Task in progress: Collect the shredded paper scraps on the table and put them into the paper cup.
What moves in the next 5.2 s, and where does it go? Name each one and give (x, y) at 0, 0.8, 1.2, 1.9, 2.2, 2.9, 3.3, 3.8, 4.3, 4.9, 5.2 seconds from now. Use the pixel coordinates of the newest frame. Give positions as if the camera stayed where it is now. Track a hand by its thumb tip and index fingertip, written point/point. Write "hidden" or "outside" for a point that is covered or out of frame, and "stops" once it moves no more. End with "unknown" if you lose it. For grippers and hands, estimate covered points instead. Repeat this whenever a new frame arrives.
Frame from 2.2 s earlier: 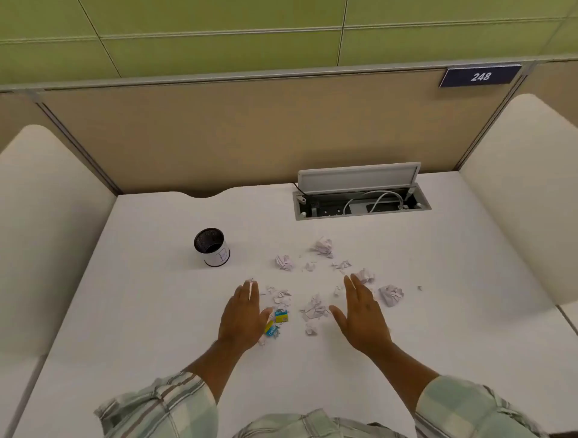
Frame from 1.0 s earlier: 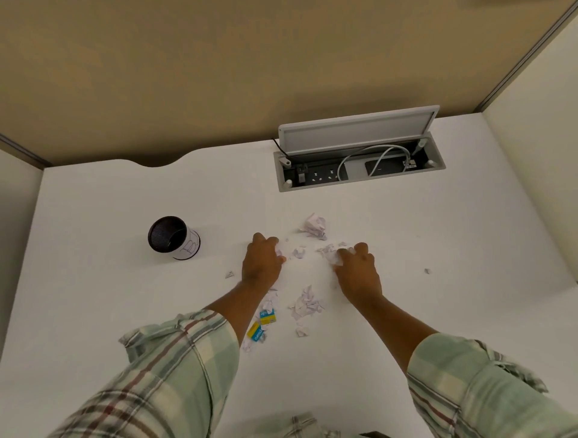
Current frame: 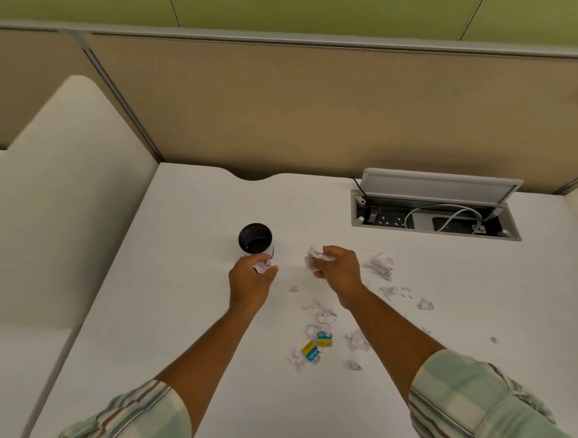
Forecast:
crumpled white paper ball: (262, 266) (220, 256) (241, 232) (259, 241) (254, 242) (254, 242) (254, 242) (254, 242) (254, 242) hidden hidden
bunch of crumpled white paper: (317, 257) (247, 237) (252, 239) hidden hidden hidden hidden hidden hidden hidden hidden
crumpled white paper wad: (380, 266) (380, 266) (380, 266) (380, 266) (379, 257) (381, 291) (373, 305) (361, 325) (323, 277) (244, 235) (247, 236)
handful of shredded paper scraps: (357, 340) (357, 340) (357, 340) (357, 340) (357, 340) (357, 340) (354, 341) (348, 337) (379, 356) stops
left hand: (274, 268)/(270, 259) (231, 255)/(224, 247) (245, 237)/(239, 222) (269, 256)/(259, 238) (289, 287)/(284, 271) (333, 327)/(328, 304) (323, 322)/(325, 324) (299, 313)/(304, 315) (260, 305)/(265, 302) (222, 289)/(226, 286) (223, 285)/(227, 281)
right hand: (310, 261)/(312, 262) (251, 238)/(253, 222) (291, 248)/(293, 231) (353, 266)/(356, 253) (377, 263)/(384, 247) (372, 311)/(377, 287) (360, 347)/(359, 317) (363, 329)/(361, 332) (312, 276)/(316, 277) (247, 239)/(249, 244) (247, 236)/(250, 225)

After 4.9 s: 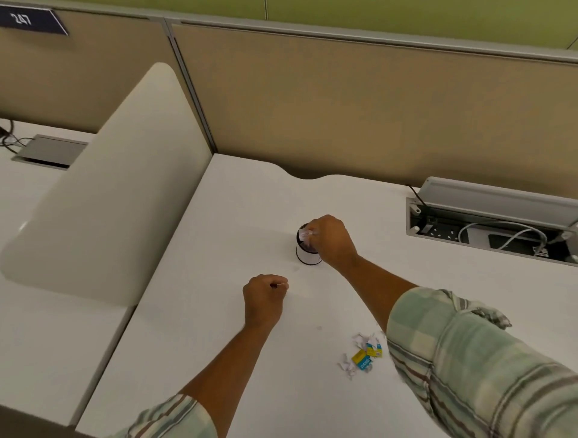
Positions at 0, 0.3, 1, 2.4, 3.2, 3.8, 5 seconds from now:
small yellow and blue box: (374, 350) (374, 350) (374, 350) (374, 350) (374, 350) (375, 351) (365, 363)
crumpled white paper wad: (307, 235) (312, 237) (321, 236) (314, 235) (313, 241) stops
handful of shredded paper scraps: (468, 380) (468, 380) (468, 380) (468, 380) (468, 380) (441, 372) (401, 334)
left hand: (283, 287)/(287, 284) (284, 283)/(288, 279) (306, 235)/(306, 241) (313, 256)/(324, 238) (339, 330)/(324, 318) (369, 356)/(362, 343) (372, 329)/(371, 329)
right hand: (311, 239)/(312, 244) (313, 237)/(314, 226) (375, 275)/(372, 271) (394, 320)/(389, 316) (492, 371)/(501, 364) (422, 369)/(424, 354) (403, 338)/(397, 334)

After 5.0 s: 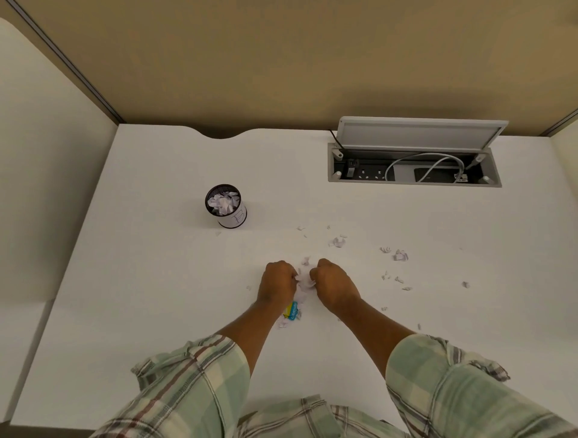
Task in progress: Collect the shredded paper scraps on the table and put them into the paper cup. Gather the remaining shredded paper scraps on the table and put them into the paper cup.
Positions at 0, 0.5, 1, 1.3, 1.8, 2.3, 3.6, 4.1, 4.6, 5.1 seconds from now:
handful of shredded paper scraps: (305, 278) (327, 278) (248, 213) (210, 193) (211, 201) (217, 201) (221, 198) (223, 196) (222, 203) (222, 203)
left hand: (292, 278)/(293, 278) (277, 278)/(273, 277) (221, 260)/(219, 264) (193, 261)/(192, 265) (193, 249)/(191, 249) (202, 195)/(207, 193) (229, 218)/(232, 196) (226, 216)/(232, 198) (202, 236)/(195, 217) (233, 246)/(216, 224)
right hand: (322, 281)/(318, 278) (330, 287)/(327, 283) (252, 215)/(248, 214) (224, 188)/(221, 193) (222, 200)/(228, 195) (259, 187)/(258, 188) (321, 274)/(318, 272) (317, 278)/(313, 278) (297, 244)/(290, 236) (261, 202)/(246, 183)

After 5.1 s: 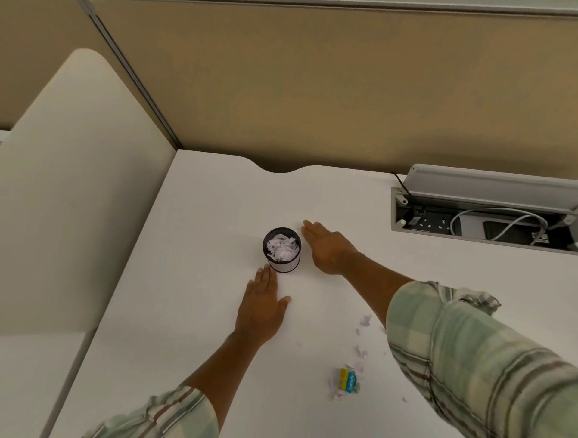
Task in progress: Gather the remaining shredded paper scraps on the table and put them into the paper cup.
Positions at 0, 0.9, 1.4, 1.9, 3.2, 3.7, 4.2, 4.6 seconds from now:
pile of small paper scraps: hidden (395, 358) (395, 358) (395, 358) (383, 368) (378, 365) (372, 369) (372, 369)
left hand: (286, 294)/(269, 267) (364, 381)/(339, 341) (386, 346)/(366, 312) (422, 321)/(408, 286) (382, 355)/(372, 320) (388, 357)/(383, 321) (355, 378)/(349, 343) (337, 391)/(325, 353)
right hand: (321, 249)/(305, 225) (391, 371)/(373, 332) (493, 367)/(502, 338) (528, 359)/(560, 350) (417, 339)/(425, 305) (395, 367)/(398, 329) (437, 396)/(447, 357) (457, 384)/(475, 354)

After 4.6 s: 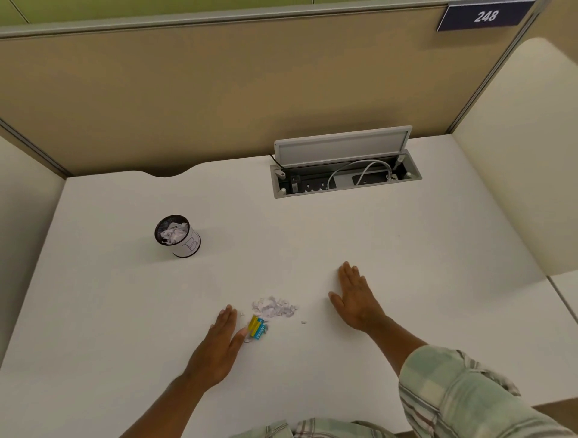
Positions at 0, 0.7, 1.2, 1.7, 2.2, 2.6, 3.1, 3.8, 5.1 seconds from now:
pile of small paper scraps: (275, 308) (275, 308) (275, 308) (275, 308) (258, 302) (252, 308) (275, 295) (177, 225) (173, 230)
left hand: (242, 331)/(231, 308) (242, 331)/(233, 310) (239, 343)/(232, 316) (256, 344)/(238, 319) (258, 336)/(246, 323) (243, 328)/(245, 333) (221, 326)/(222, 329) (156, 238)/(154, 239) (150, 258)/(153, 260)
right hand: (333, 293)/(345, 269) (346, 319)/(358, 293) (301, 337)/(313, 305) (298, 321)/(313, 298) (250, 306)/(261, 291) (266, 315)/(258, 305) (274, 298)/(274, 295) (180, 226)/(175, 224) (209, 230)/(207, 230)

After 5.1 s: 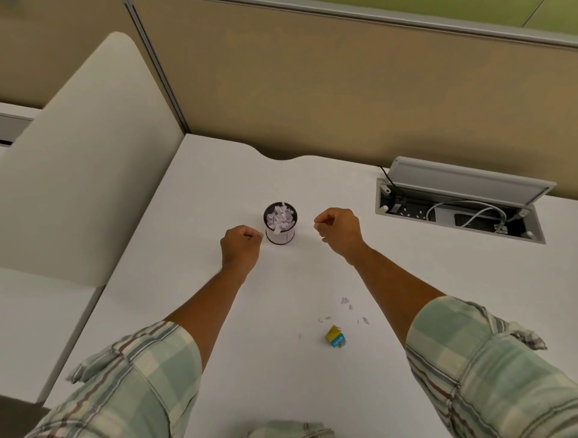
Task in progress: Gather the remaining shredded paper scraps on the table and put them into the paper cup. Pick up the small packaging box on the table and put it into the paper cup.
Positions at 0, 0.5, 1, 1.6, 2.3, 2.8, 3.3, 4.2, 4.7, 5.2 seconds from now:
small yellow and blue box: (333, 335) (333, 335) (334, 334) (373, 313) (389, 314) (400, 314) stops
small yellow and blue box: (338, 340) (338, 340) (337, 338) (336, 335) (326, 321) (312, 296) stops
tiny white paper bits: (347, 305) (347, 305) (347, 305) (347, 305) (347, 305) (347, 305) (347, 305) (343, 345) (343, 349) (342, 344)
left hand: (260, 239)/(263, 242) (294, 311)/(292, 307) (297, 324)/(295, 323) (334, 337)/(322, 327) (329, 329)/(322, 326) (312, 299)/(307, 297) (297, 324)/(290, 315) (324, 329)/(316, 311) (334, 352)/(327, 338) (331, 337)/(328, 334)
right hand: (321, 231)/(318, 230) (328, 334)/(338, 320) (335, 343)/(340, 327) (367, 318)/(380, 307) (384, 305)/(388, 298) (357, 321)/(347, 304) (359, 338)/(349, 317) (362, 320)/(351, 300) (336, 353)/(335, 337) (337, 342)/(331, 339)

